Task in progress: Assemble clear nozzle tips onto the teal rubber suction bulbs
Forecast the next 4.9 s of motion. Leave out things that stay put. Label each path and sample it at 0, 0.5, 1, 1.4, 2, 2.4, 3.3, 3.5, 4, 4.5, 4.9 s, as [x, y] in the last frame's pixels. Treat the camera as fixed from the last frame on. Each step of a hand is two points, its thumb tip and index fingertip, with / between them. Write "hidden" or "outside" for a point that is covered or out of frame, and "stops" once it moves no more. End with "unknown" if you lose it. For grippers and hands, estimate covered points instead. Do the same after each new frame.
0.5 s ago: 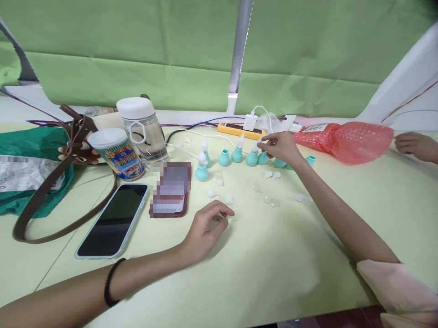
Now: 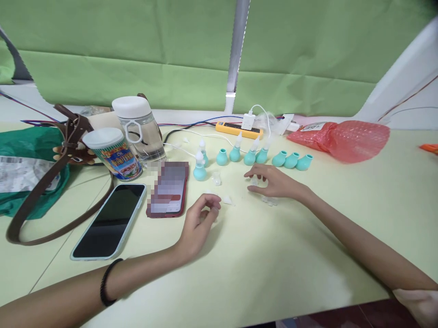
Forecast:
clear plastic nozzle: [254, 187] [254, 187] [254, 187] [251, 181] [219, 208] [220, 212] [222, 213] [221, 213] [220, 213] [222, 213] [224, 220]
left hand: [217, 208]/[221, 205] [217, 207]/[219, 199] [222, 220]/[234, 206] [222, 217]/[233, 207] [225, 210]/[222, 203] [230, 215]/[226, 209] [232, 217]/[226, 211] [231, 216]/[224, 211] [230, 216]/[224, 211] [230, 216]/[224, 211] [234, 222]/[229, 219]
right hand: [250, 189]/[245, 180] [231, 204]/[225, 199] [252, 191]/[240, 187] [253, 184]/[245, 179] [236, 213]/[229, 205] [244, 198]/[241, 201] [238, 213]/[230, 213] [237, 214]/[228, 209] [239, 220]/[228, 213] [237, 221]/[230, 217] [240, 227]/[236, 232]

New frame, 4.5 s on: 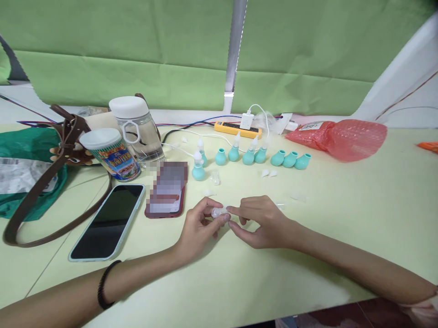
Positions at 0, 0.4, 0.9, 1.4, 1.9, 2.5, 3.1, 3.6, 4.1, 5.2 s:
teal rubber bulb: [277, 159] [277, 159] [277, 159] [297, 139] [249, 210] [243, 220] [242, 225] [238, 237] [234, 230] [245, 213]
clear plastic nozzle: [219, 212] [221, 219] [221, 216] [221, 213] [215, 209] [221, 222] [218, 226] [219, 231] [217, 232] [231, 198]
left hand: [228, 216]/[222, 210] [232, 222]/[227, 219] [228, 216]/[231, 215] [229, 218]/[225, 210] [223, 210]/[221, 218] [223, 215]/[206, 236] [219, 206]/[209, 234] [218, 209]/[207, 235] [213, 215]/[208, 239] [201, 201]/[214, 192]
right hand: [235, 221]/[228, 216] [238, 227]/[234, 231] [277, 148]/[280, 141] [294, 140]/[304, 134] [240, 218]/[238, 206] [230, 226]/[235, 225] [231, 231]/[232, 225] [227, 242]/[229, 232] [220, 244]/[219, 227] [236, 208]/[233, 208]

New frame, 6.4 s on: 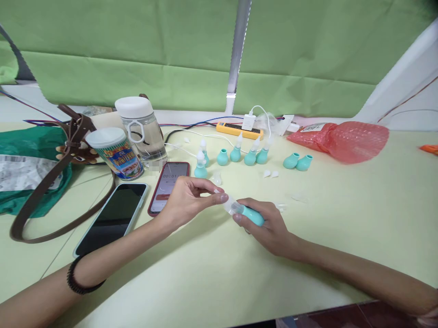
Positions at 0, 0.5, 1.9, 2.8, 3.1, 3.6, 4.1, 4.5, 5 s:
teal rubber bulb: [253, 216] [250, 218] [242, 170] stops
clear plastic nozzle: [233, 207] [232, 206] [246, 159] stops
clear plastic nozzle: [281, 208] [281, 208] [281, 208] [238, 202] [238, 200] [237, 200] [236, 200] [237, 197] [234, 196]
small white silicone tip: [219, 193] [221, 194] [248, 153] stops
small white silicone tip: hidden hidden [223, 211] [221, 203] [218, 205] [219, 206] [221, 200] [220, 207] [217, 202]
left hand: [230, 199]/[226, 197] [229, 198]/[225, 197] [225, 215]/[228, 209] [219, 210]/[222, 204] [216, 206]/[220, 209] [221, 209]/[226, 202] [223, 205]/[227, 196] [221, 210]/[227, 207] [221, 207]/[227, 194]
right hand: [235, 216]/[234, 217] [234, 213]/[233, 214] [292, 198]/[287, 189] [241, 204]/[236, 202] [241, 206]/[237, 199] [237, 201]/[228, 190] [235, 201]/[229, 195] [236, 203]/[232, 193] [232, 205]/[234, 192]

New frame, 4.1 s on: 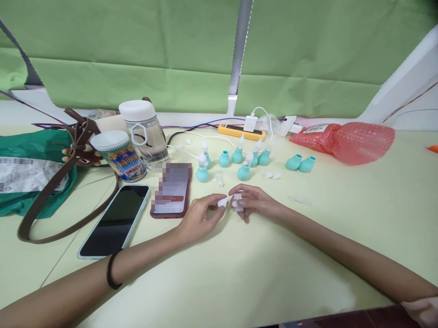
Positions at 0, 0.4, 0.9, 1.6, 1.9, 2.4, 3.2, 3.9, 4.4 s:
teal rubber bulb: [294, 163] [294, 163] [294, 163] [294, 163] [294, 163] [293, 162] [252, 216] [251, 221] [252, 228]
clear plastic nozzle: [237, 202] [238, 200] [236, 198] [229, 205] [226, 204] [226, 203] [232, 214] [233, 220] [234, 228]
left hand: [224, 207]/[229, 198] [223, 212]/[229, 209] [223, 209]/[228, 196] [226, 213]/[229, 207] [223, 213]/[226, 208] [222, 212]/[224, 208] [226, 222]/[236, 211] [232, 225]/[243, 216] [226, 236]/[242, 242]
right hand: [237, 203]/[231, 197] [237, 205]/[234, 195] [233, 207]/[236, 194] [234, 210]/[231, 195] [262, 169]/[266, 168] [285, 163]/[297, 160] [247, 219]/[244, 217] [249, 233]/[252, 231] [252, 247]/[257, 239]

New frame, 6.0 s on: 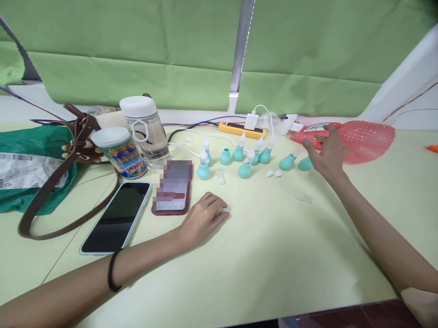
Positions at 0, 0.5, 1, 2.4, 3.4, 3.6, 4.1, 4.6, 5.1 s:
teal rubber bulb: [305, 164] [331, 142] [306, 187] [267, 225] [261, 221] [260, 221] stops
clear plastic nozzle: [303, 198] [303, 198] [302, 195] [236, 216] [236, 217] [237, 218] [236, 220] [235, 214] [234, 215]
small white silicone tip: [225, 210] [224, 206] [224, 206] hidden hidden [227, 198] stops
left hand: [228, 212]/[229, 211] [225, 210]/[230, 203] [224, 209]/[230, 202] [238, 222]/[234, 208] [225, 182]/[230, 183] [226, 179]/[229, 183] [227, 175]/[229, 177] [238, 190]/[239, 191] [236, 207]/[229, 196]
right hand: [305, 142]/[325, 127] [319, 145]/[327, 141] [302, 194]/[309, 183] [246, 226]/[242, 217] [242, 226]/[242, 218] [241, 224]/[241, 217] [239, 227]/[239, 220] [241, 222]/[241, 214] [238, 223]/[238, 216]

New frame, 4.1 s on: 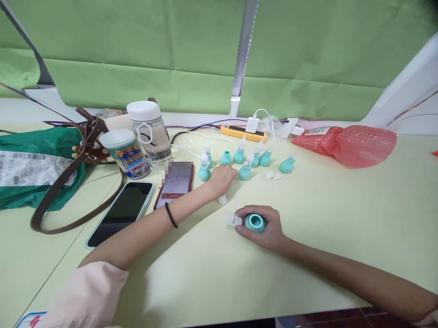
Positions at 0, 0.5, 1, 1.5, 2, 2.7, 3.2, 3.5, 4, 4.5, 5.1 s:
teal rubber bulb: [255, 222] [255, 219] [254, 220] [254, 218] [255, 217] [256, 216] [255, 218] [251, 219] [249, 223] [248, 232] [255, 229]
clear plastic nozzle: [233, 220] [233, 214] [231, 215] [232, 214] [233, 212] [236, 211] [235, 213] [237, 209] [237, 219] [239, 226] [240, 213]
left hand: [227, 177]/[229, 179] [237, 192]/[238, 192] [233, 207]/[227, 197] [234, 210]/[228, 196] [235, 208]/[225, 196] [237, 207]/[235, 206] [236, 210]/[234, 206] [239, 213]/[237, 204] [242, 223]/[244, 219] [244, 235]/[250, 228] [243, 226]/[256, 209]
right hand: [236, 227]/[236, 220] [238, 222]/[239, 215] [236, 223]/[236, 216] [235, 221]/[237, 216] [237, 219]/[237, 214] [238, 219]/[238, 213] [237, 220]/[237, 211] [236, 221]/[243, 225] [238, 226]/[242, 226] [239, 249]/[243, 242] [245, 235]/[239, 230]

